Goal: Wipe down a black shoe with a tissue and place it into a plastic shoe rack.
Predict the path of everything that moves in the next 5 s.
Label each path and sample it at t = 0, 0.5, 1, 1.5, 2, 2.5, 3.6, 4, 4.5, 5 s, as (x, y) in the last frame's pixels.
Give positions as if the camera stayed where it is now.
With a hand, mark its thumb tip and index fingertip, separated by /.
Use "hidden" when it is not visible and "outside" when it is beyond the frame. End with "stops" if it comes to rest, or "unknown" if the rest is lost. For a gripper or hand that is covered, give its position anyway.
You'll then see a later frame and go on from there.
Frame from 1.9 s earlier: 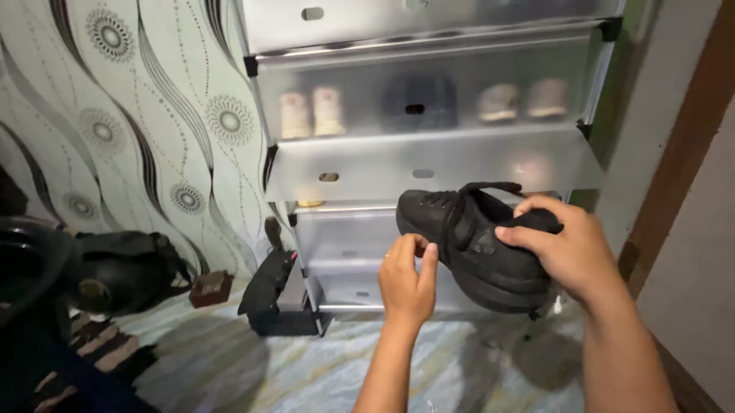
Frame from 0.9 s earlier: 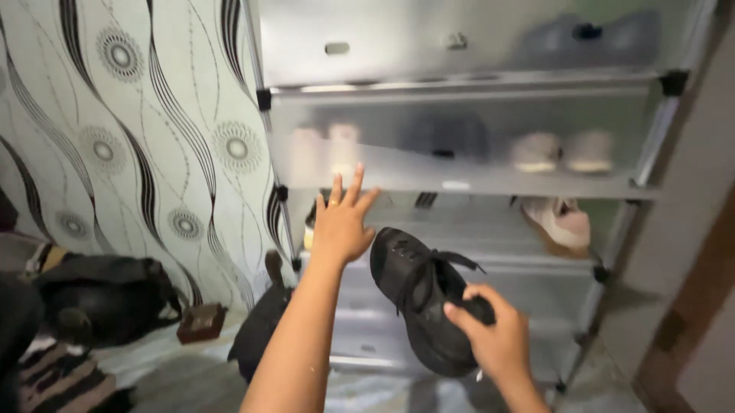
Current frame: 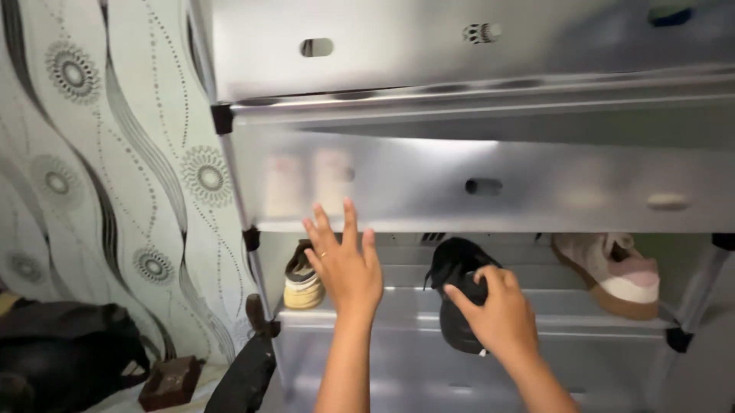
black lace-up shoe: (462, 289) (467, 289) (471, 286) (473, 282) (415, 263) (400, 263) (391, 257) (395, 257) (397, 292) (397, 292)
crumpled white tissue: hidden (563, 253) (547, 259) (553, 261) (553, 259) (552, 258) (549, 259) (549, 260) (542, 274) (484, 322)
translucent plastic shoe rack flap door: (488, 186) (493, 182) (480, 177) (480, 170) (484, 167) (483, 163) (484, 167) (488, 164) (529, 366) (529, 366)
left hand: (369, 231)/(348, 200) (389, 241)/(342, 210) (485, 323)/(449, 255) (496, 330)/(467, 260) (436, 300)/(393, 247) (421, 302)/(373, 251) (410, 301)/(367, 253) (411, 302)/(370, 253) (401, 303)/(372, 262) (390, 326)/(377, 288)
right hand: (451, 289)/(481, 280) (542, 243)/(569, 194) (529, 257)/(538, 213) (529, 258)/(536, 208) (529, 256)/(537, 207) (528, 255)/(537, 207) (527, 258)/(533, 208) (527, 258)/(538, 207) (529, 266)/(531, 232) (471, 311)/(465, 303)

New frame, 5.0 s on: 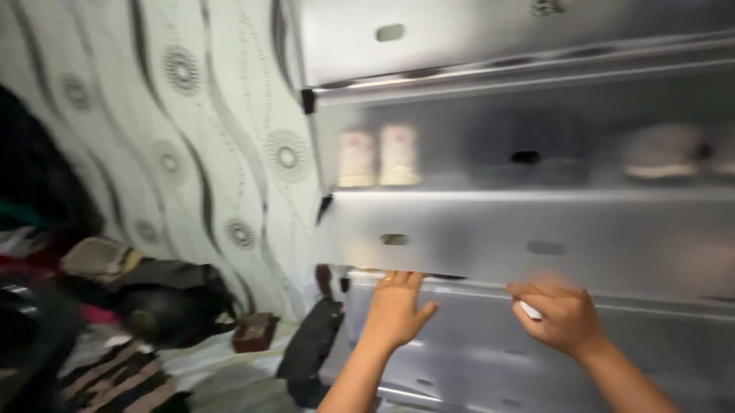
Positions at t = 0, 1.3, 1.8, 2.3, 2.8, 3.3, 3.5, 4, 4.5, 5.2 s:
black lace-up shoe: hidden outside outside (240, 240) (506, 319) (611, 361) (626, 395) outside outside outside
crumpled white tissue: (529, 310) (429, 356) (423, 373) (482, 350) outside outside outside outside outside outside
left hand: (435, 306)/(425, 271) outside outside (209, 273)/(204, 263) (440, 352)/(463, 340) (525, 357)/(570, 351) (575, 408)/(612, 408) outside outside outside
right hand: (517, 299)/(511, 290) (420, 355)/(403, 338) (414, 368)/(399, 351) (450, 352)/(448, 324) (558, 317)/(584, 377) (646, 390)/(613, 394) outside outside outside outside

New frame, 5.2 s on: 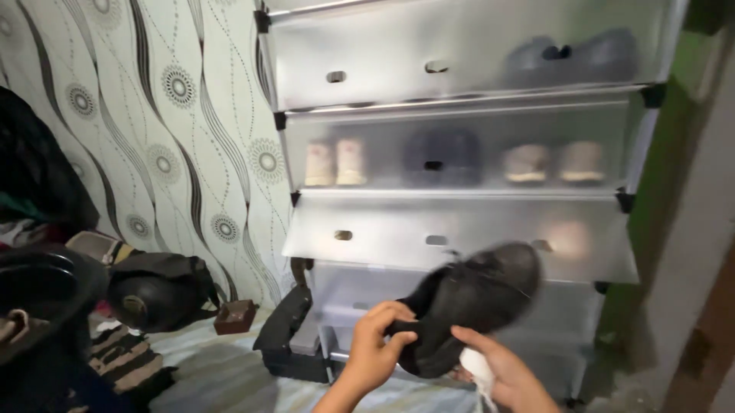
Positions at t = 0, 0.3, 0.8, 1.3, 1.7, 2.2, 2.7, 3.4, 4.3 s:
black lace-up shoe: (465, 307) (478, 307) (442, 307) (460, 322) (487, 333) (436, 331) (452, 329) (455, 338) (466, 337)
crumpled white tissue: (477, 371) (482, 374) (488, 368) (519, 381) outside (522, 352) (443, 359) (460, 345) (446, 348)
left hand: (410, 335)/(405, 321) (410, 331)/(386, 287) (376, 335)/(369, 288) (389, 331)/(389, 296) (429, 345)/(429, 332) (409, 331)/(402, 338) (430, 336)/(421, 346) (430, 342)/(425, 347) (437, 342)/(427, 347)
right hand: (459, 332)/(457, 343) (477, 333)/(467, 348) (489, 327)/(483, 343) (526, 335)/(521, 345) (501, 369)/(498, 394) (522, 356)/(538, 331) (458, 368)/(449, 346) (479, 350)/(468, 336) (462, 358)/(449, 340)

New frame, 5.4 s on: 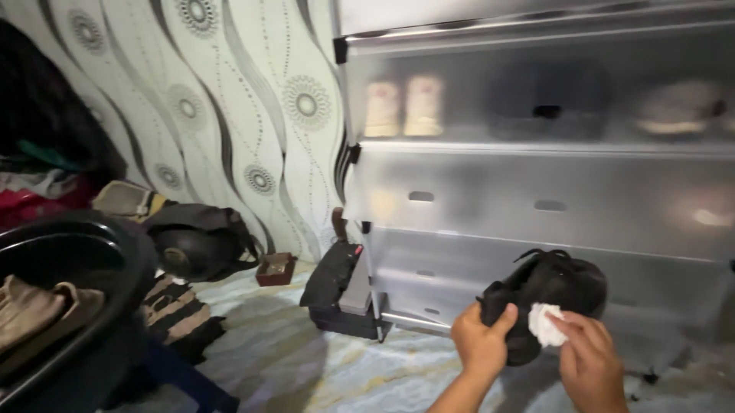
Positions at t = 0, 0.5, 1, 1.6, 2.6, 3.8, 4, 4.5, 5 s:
black lace-up shoe: (544, 298) (557, 306) (560, 282) (515, 287) (520, 293) (526, 288) (524, 291) (548, 315) (548, 319)
crumpled white tissue: (547, 325) (606, 311) (591, 288) (527, 294) (582, 292) (523, 302) (566, 296) (544, 315) (604, 307)
left hand: (514, 305)/(500, 305) (527, 317)/(512, 302) (520, 296)/(502, 297) (483, 291)/(475, 296) (480, 288)/(475, 297) (481, 285)/(484, 292) (484, 285)/(485, 292) (502, 308)/(502, 313) (512, 313)/(507, 316)
right hand: (575, 334)/(561, 312) (623, 320)/(616, 309) (551, 293)/(539, 282) (550, 305)/(536, 287) (595, 306)/(584, 283) (534, 316)/(522, 295) (576, 312)/(565, 290) (561, 330)/(553, 304) (618, 321)/(607, 299)

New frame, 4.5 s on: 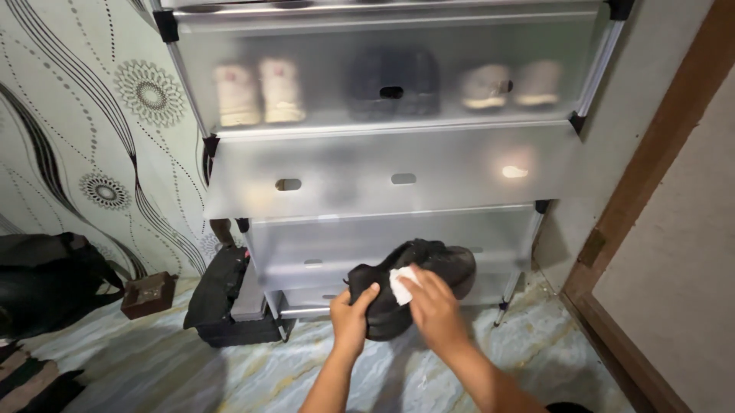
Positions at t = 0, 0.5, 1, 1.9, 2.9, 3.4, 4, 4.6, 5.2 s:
black lace-up shoe: (410, 282) (408, 287) (416, 281) (404, 283) (420, 297) (409, 291) (405, 289) (397, 286) (398, 288)
crumpled white tissue: (402, 285) (445, 266) (405, 302) (440, 275) (483, 262) (459, 273) (471, 278) (465, 272) (441, 294)
left hand: (373, 286)/(375, 291) (379, 289)/(377, 292) (377, 288)/(380, 292) (369, 287)/(373, 287) (375, 300)/(377, 301) (367, 294)/(374, 293) (360, 295)/(368, 295) stops
right hand: (417, 294)/(407, 273) (455, 275)/(446, 259) (417, 311)/(405, 292) (455, 287)/(439, 268) (498, 272)/(486, 254) (474, 286)/(463, 265) (480, 284)/(471, 272) (472, 282)/(463, 267) (450, 304)/(439, 286)

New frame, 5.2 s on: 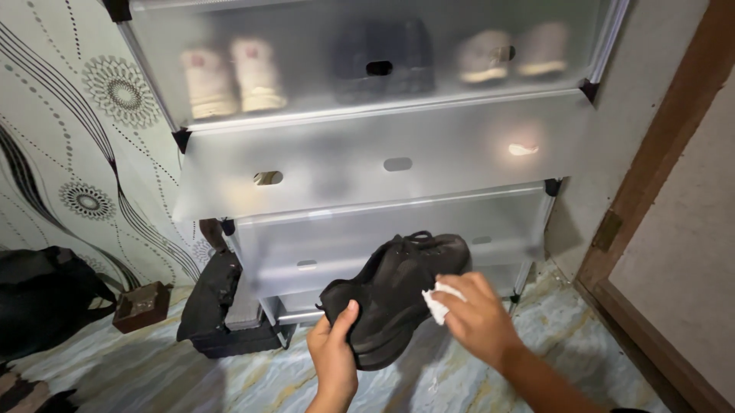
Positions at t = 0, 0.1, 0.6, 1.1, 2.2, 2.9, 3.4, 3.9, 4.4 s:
black lace-up shoe: (394, 296) (397, 295) (397, 299) (400, 294) (417, 312) (420, 312) (409, 305) (416, 311) (415, 308)
crumpled white tissue: (440, 302) (457, 288) (440, 309) (487, 266) (428, 307) (427, 313) (454, 284) (420, 300) (434, 294)
left hand: (349, 306)/(357, 305) (349, 305)/(359, 305) (351, 309)/(359, 306) (348, 305)/(356, 300) (380, 315)/(383, 318) (390, 317)/(389, 317) (380, 313)/(376, 311) (382, 311)/(386, 314) (384, 312)/(385, 314)
right hand: (450, 311)/(437, 293) (463, 298)/(451, 282) (452, 315)/(441, 297) (489, 279)/(478, 266) (442, 310)/(424, 293) (444, 313)/(424, 293) (468, 294)/(448, 268) (435, 309)/(414, 294) (445, 297)/(427, 279)

